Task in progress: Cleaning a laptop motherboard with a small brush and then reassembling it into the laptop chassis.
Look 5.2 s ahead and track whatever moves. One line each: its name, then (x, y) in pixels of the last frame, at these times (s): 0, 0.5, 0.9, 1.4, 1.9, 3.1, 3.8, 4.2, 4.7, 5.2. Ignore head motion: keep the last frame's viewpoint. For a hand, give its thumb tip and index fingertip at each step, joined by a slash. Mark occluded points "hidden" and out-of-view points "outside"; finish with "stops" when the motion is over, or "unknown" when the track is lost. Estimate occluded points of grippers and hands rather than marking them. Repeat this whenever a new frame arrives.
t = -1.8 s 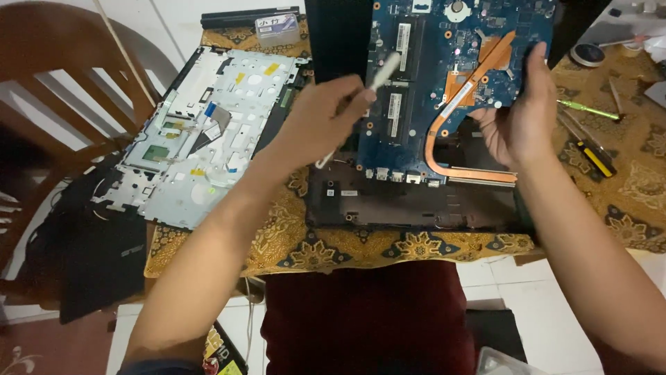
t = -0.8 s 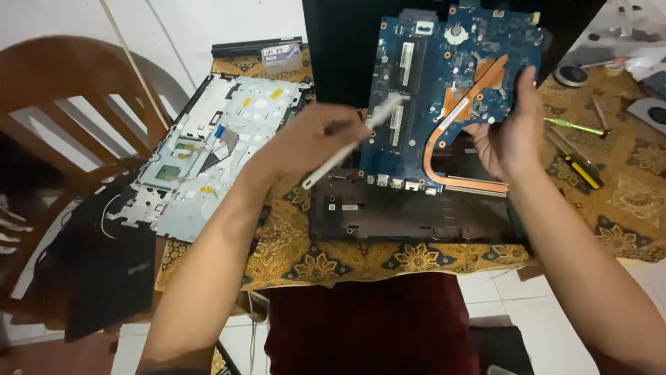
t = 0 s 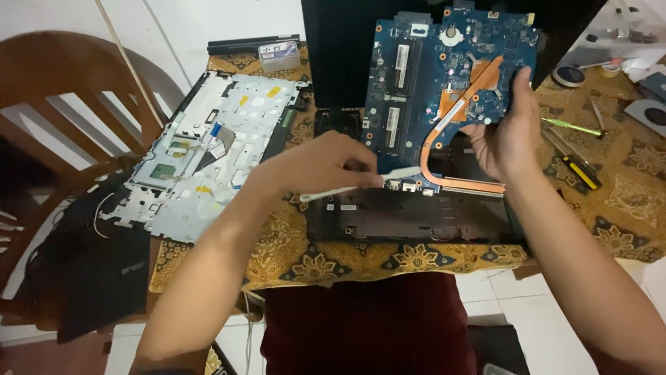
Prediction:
blue laptop motherboard with copper heat pipe: (438, 102) (439, 100) (456, 87) (453, 136) (431, 167) (392, 133) (422, 153) (432, 167) stops
white toothbrush: (360, 185) (350, 184) (286, 171) (302, 167) (304, 169) (298, 186) stops
left hand: (384, 181)/(365, 193) (359, 187)/(343, 196) (306, 174)/(303, 186) (316, 156)/(307, 171) (315, 152)/(304, 166) (373, 91)/(377, 85) (386, 117)/(391, 110) (397, 144)/(393, 145) (399, 143)/(399, 141) (389, 132)/(391, 132)
right hand: (523, 71)/(482, 64) (528, 70)/(485, 58) (553, 62)/(509, 48) (562, 107)/(519, 88) (528, 157)/(495, 143) (454, 58)/(415, 62) (468, 48)/(416, 68) (444, 64)/(401, 88) (448, 66)/(409, 86) (458, 74)/(432, 74)

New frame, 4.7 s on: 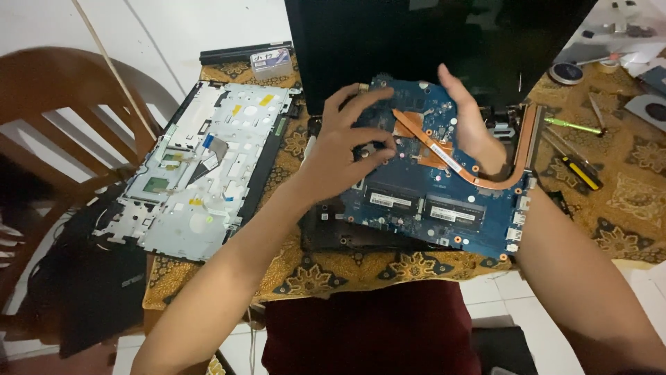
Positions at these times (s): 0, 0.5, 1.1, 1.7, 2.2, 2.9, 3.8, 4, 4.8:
blue laptop motherboard with copper heat pipe: (431, 170) (436, 170) (432, 165) (431, 166) (432, 173) (433, 172) (410, 146) (391, 126) (361, 126)
left hand: (395, 149)/(395, 147) (384, 139)/(386, 139) (386, 148)/(385, 153) (376, 125)/(381, 115) (378, 132)/(380, 131) (373, 129)/(374, 129) (348, 94)/(337, 54) (314, 91)/(298, 48) (286, 95)/(279, 68)
right hand: (443, 68)/(404, 90) (454, 75)/(428, 75) (454, 71)/(422, 80) (452, 65)/(414, 83) (441, 71)/(411, 90) (447, 69)/(413, 86) (450, 69)/(398, 85) (540, 55)/(483, 57) (436, 137)/(435, 122)

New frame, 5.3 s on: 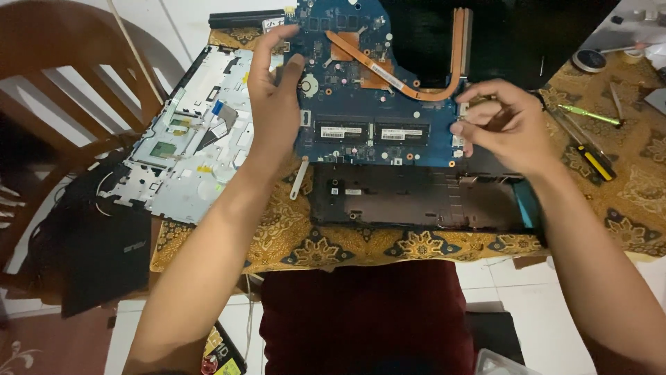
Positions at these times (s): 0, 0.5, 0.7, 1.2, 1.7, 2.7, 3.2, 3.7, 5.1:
left hand: (298, 58)/(295, 31) (298, 57)/(296, 28) (297, 57)/(290, 29) (296, 57)/(288, 29) (291, 52)/(283, 31) (290, 57)/(280, 37) (290, 54)/(280, 27) stops
right hand: (453, 130)/(457, 104) (459, 122)/(463, 111) (463, 116)/(465, 105) (460, 127)/(453, 114) (448, 117)/(461, 129) (462, 133)/(460, 122) (468, 153)/(461, 140) (469, 145)/(462, 136) (471, 161)/(471, 142)

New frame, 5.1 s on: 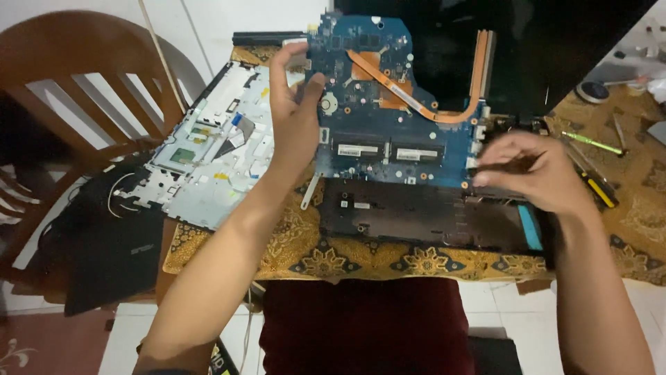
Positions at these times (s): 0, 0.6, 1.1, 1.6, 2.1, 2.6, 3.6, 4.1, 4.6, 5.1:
blue laptop motherboard with copper heat pipe: (392, 110) (401, 130) (416, 127) (420, 129) (420, 129) (417, 130) (427, 136) (426, 135) (420, 140) (419, 142)
left hand: (318, 75)/(308, 47) (335, 86)/(325, 64) (358, 104)/(359, 81) (353, 100)/(356, 91) (353, 99)/(358, 93) (360, 100)/(363, 96) (374, 114)/(375, 108) (376, 118)/(379, 110) (381, 117)/(377, 112) (390, 124)/(392, 123)
right hand: (478, 182)/(478, 165) (481, 115)/(488, 94) (501, 105)/(511, 76) (502, 110)/(514, 77) (505, 110)/(521, 77) (503, 114)/(522, 79) (514, 112)/(523, 75) (513, 109)/(525, 75) (503, 114)/(514, 79) (502, 116)/(511, 81)

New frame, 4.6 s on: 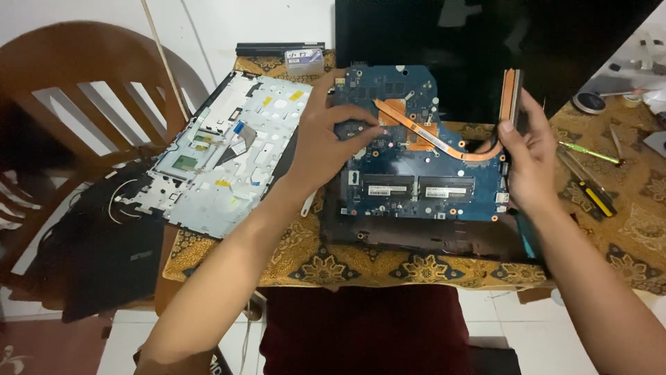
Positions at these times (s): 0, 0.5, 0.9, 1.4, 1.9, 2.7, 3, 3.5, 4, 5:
blue laptop motherboard with copper heat pipe: (418, 149) (418, 151) (416, 154) (419, 150) (416, 148) (422, 156) (423, 158) (420, 159) (418, 160) (409, 165)
left hand: (379, 126)/(376, 122) (388, 133)/(390, 132) (389, 135)/(389, 134) (393, 139)/(396, 135) (393, 136)/(391, 135) (341, 92)/(345, 81) (337, 95)/(342, 87) (347, 100)/(348, 95) (346, 98)/(348, 98) (341, 97)/(341, 97)
right hand: (500, 124)/(511, 89) (499, 126)/(508, 91) (498, 126)/(504, 91) (502, 125)/(512, 90) (499, 127)/(513, 92) (509, 126)/(515, 88) (511, 126)/(517, 88) (505, 126)/(510, 86) (506, 127)/(512, 88) (492, 132)/(496, 94)

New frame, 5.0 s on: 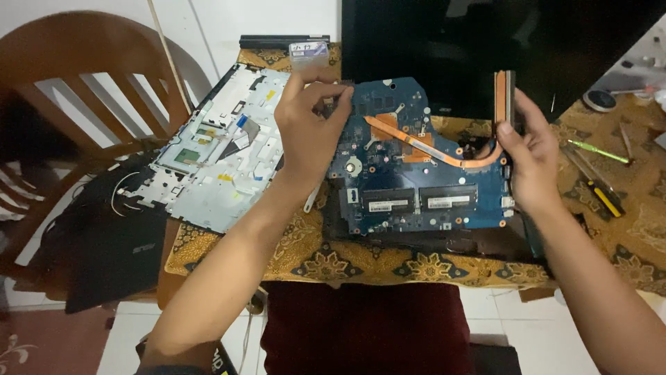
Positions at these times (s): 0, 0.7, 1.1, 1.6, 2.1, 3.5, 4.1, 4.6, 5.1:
blue laptop motherboard with copper heat pipe: (415, 160) (418, 161) (419, 161) (422, 160) (424, 158) (438, 168) (438, 175) (432, 186) (434, 187)
left hand: (347, 89)/(347, 89) (390, 118)/(390, 114) (393, 117)/(391, 117) (435, 113)/(429, 117) (433, 115)/(429, 115) (370, 169)/(362, 138) (369, 180)/(367, 156) (371, 188)/(372, 177) (369, 187)/(373, 175)
right hand: (502, 127)/(507, 88) (499, 129)/(505, 91) (501, 128)/(507, 90) (508, 127)/(513, 88) (510, 125)/(516, 89) (543, 151)/(556, 121) (518, 206)/(535, 177) stops

